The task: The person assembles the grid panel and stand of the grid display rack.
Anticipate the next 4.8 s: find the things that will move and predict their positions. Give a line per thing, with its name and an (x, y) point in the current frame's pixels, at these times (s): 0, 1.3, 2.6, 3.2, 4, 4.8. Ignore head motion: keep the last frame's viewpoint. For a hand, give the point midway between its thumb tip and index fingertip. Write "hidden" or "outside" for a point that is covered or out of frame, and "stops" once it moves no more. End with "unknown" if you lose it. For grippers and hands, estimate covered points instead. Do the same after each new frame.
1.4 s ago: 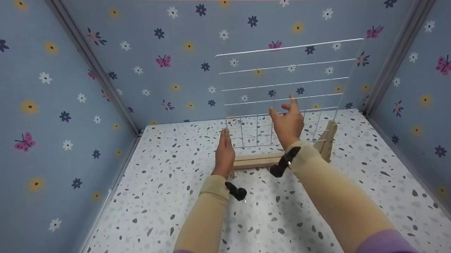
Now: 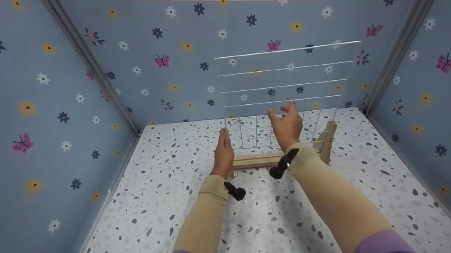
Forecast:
clear acrylic grid panel: (284, 98) hidden (282, 119) stops

